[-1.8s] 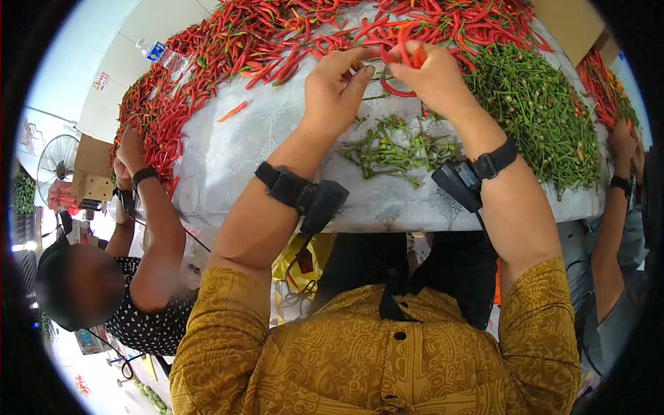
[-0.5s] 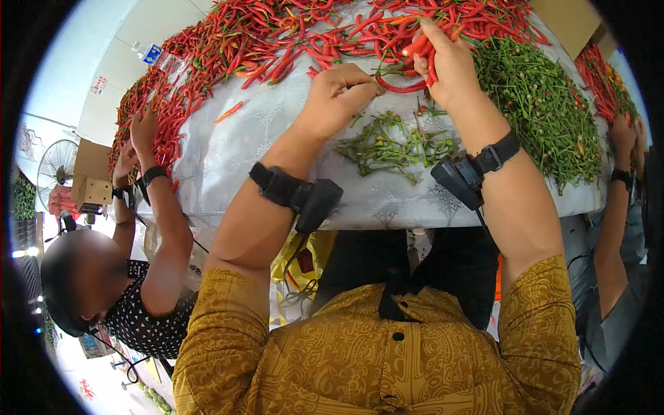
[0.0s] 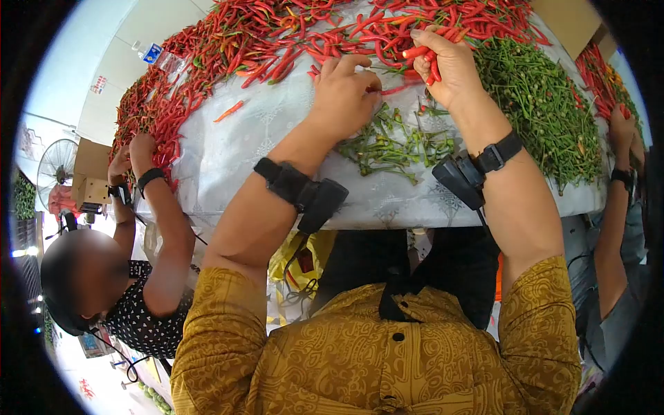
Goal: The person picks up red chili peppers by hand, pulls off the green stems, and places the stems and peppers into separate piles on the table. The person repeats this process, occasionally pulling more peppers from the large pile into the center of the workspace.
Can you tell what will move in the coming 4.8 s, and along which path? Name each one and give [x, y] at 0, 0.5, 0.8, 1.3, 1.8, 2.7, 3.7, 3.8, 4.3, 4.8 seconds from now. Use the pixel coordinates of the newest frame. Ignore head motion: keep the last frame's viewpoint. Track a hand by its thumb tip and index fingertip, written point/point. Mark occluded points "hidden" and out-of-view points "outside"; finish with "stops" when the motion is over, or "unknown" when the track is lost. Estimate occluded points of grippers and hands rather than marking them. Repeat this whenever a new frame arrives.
handful of red chili peppers: [426, 57] [417, 62] [417, 62] [417, 58] [416, 52] [439, 53] hidden hidden hidden hidden
curved red chili pepper: [394, 90] [382, 47] [386, 58] [382, 48] [383, 56] [434, 42] hidden hidden hidden hidden
left hand: [372, 96]/[377, 80] [372, 71]/[372, 63] [382, 76]/[384, 59] [374, 67]/[381, 71] [377, 75]/[380, 81] [376, 83]/[370, 80] [356, 74]/[349, 54] [354, 81]/[353, 62] [343, 71]/[343, 57] [358, 78]/[362, 62]
right hand: [418, 33]/[422, 35] [392, 44]/[384, 39] [398, 43]/[389, 42] [402, 35]/[397, 34] [388, 43]/[392, 45] [444, 18]/[441, 29] [259, 44]/[265, 30] [301, 29]/[292, 19] [445, 22]/[431, 20] [423, 81]/[412, 65]

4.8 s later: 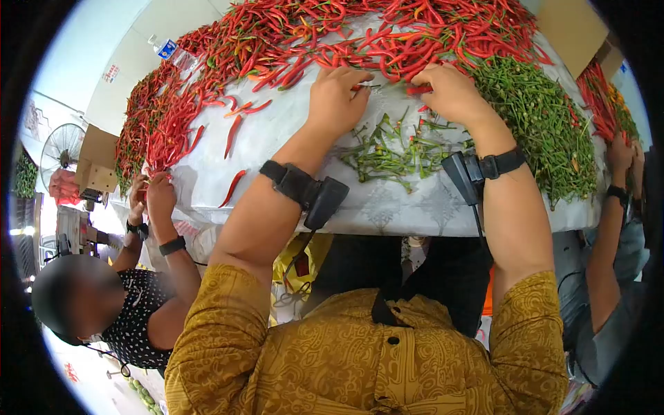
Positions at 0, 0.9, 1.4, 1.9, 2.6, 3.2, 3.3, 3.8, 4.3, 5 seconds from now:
red chili pepper: [417, 89] [391, 80] [428, 70] [418, 90] [441, 52] hidden hidden hidden hidden hidden
red chili pepper: hidden [424, 103] [424, 103] [421, 96] [397, 63] [410, 74] [420, 69] hidden hidden hidden
red chili pepper: hidden hidden hidden hidden [435, 105] [435, 105] [435, 105] [435, 101] [414, 76] [396, 77]
handful of red chili peppers: hidden hidden hidden hidden hidden [426, 71] [434, 73] [434, 90] [445, 58] [435, 74]
left hand: [365, 89]/[370, 75] [370, 86]/[369, 82] [386, 99]/[388, 99] [384, 96]/[381, 89] [380, 85]/[382, 82] [392, 103]/[397, 101] [394, 108]/[400, 108] [382, 101]/[385, 99] [388, 98]/[386, 80] [382, 86]/[390, 88]
right hand: [426, 95]/[417, 80] [404, 81]/[403, 72] [436, 45]/[427, 50] [427, 104]/[423, 94] [418, 49]/[416, 50] [422, 51]/[412, 63] [436, 44]/[424, 55] [447, 102]/[441, 96] [423, 65]/[426, 58] [410, 71]/[402, 65]

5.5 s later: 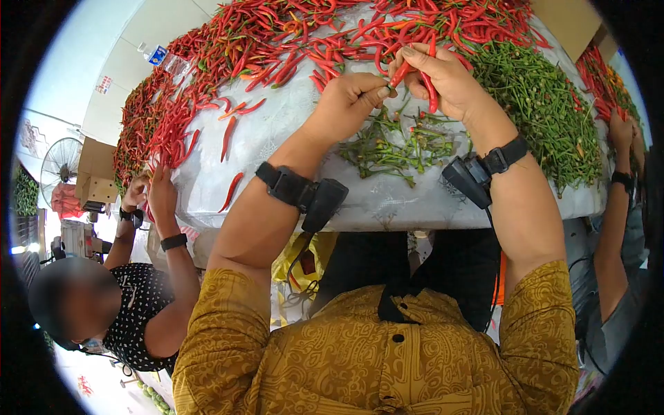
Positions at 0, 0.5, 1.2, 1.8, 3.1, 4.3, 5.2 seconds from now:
red chili pepper: [400, 73] [429, 52] hidden hidden hidden hidden hidden
handful of red chili peppers: [430, 79] [433, 68] [413, 79] [407, 79] [427, 77] [419, 58] [418, 60]
left hand: [388, 92]/[394, 93] [396, 110]/[393, 113] [390, 98]/[390, 94] [389, 96]/[384, 94] [391, 94]/[395, 92] [339, 86]/[345, 75] [337, 91]/[345, 83]
right hand: [405, 51]/[398, 64] [436, 29]/[423, 41] [423, 91]/[413, 79] [395, 90]/[393, 82] [409, 42]/[401, 59] [402, 69]/[405, 70] [400, 72]/[403, 73]

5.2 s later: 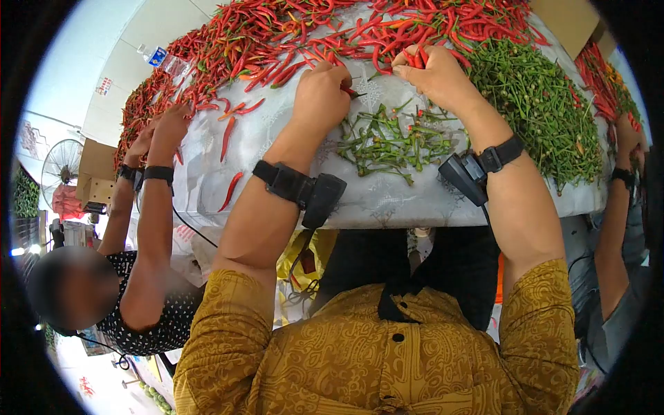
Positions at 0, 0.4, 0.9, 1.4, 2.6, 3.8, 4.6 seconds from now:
right hand: [398, 72]/[402, 72] [398, 73]/[402, 72] [397, 77]/[402, 76] [398, 78]/[403, 76] [396, 79]/[401, 76] [394, 81]/[395, 75] [394, 84]/[396, 79]

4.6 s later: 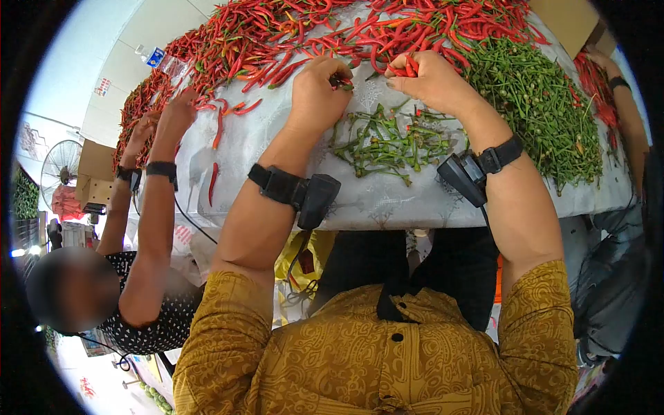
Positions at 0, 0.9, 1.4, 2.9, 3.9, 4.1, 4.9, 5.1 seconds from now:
handful of red chili peppers: [407, 67] [424, 48] [427, 46] [423, 53] [434, 58] [436, 56] [421, 57] [423, 53]
left hand: [346, 87]/[346, 76] [345, 85]/[347, 72] [351, 80]/[351, 68] [363, 75]/[365, 74] [360, 73]/[364, 73] [356, 69]/[360, 73] [352, 63]/[359, 60] [352, 64]/[359, 61]
right hand: [392, 84]/[394, 79] [398, 60]/[400, 57] [402, 50]/[400, 47] [393, 59]/[389, 48] [427, 28]/[423, 32] [415, 39]/[415, 38] [393, 63]/[392, 60] [397, 58]/[398, 58]

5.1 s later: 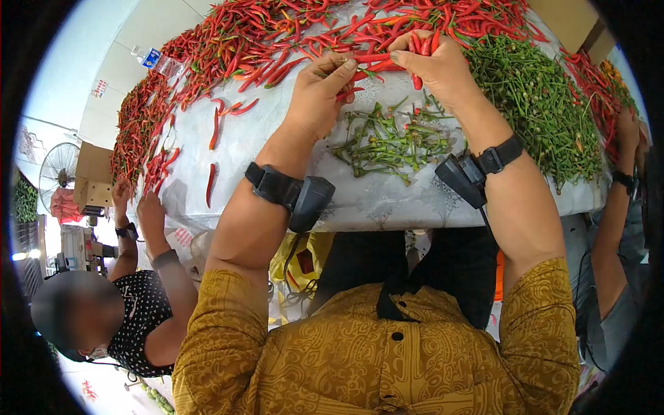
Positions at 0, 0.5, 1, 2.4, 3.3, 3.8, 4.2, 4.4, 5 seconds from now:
handful of red chili peppers: [421, 52] [422, 53] [423, 52] [429, 47] [429, 60] [431, 48] [432, 48] [428, 58] [422, 69]
plump red chili pepper: hidden hidden hidden [388, 72] [396, 68] stops
left hand: [350, 63]/[356, 60] [348, 57]/[353, 63] [349, 57]/[353, 62] [372, 78]/[374, 82] [359, 67]/[369, 69] [379, 86]/[376, 96] [381, 85]/[382, 97] stops
right hand: [395, 57]/[396, 57] [396, 57]/[397, 59] [394, 56]/[395, 53] [398, 50]/[398, 45] [411, 36]/[405, 39] [403, 35]/[402, 40] [412, 33]/[407, 38] [412, 31]/[407, 39] [405, 38]/[400, 43]

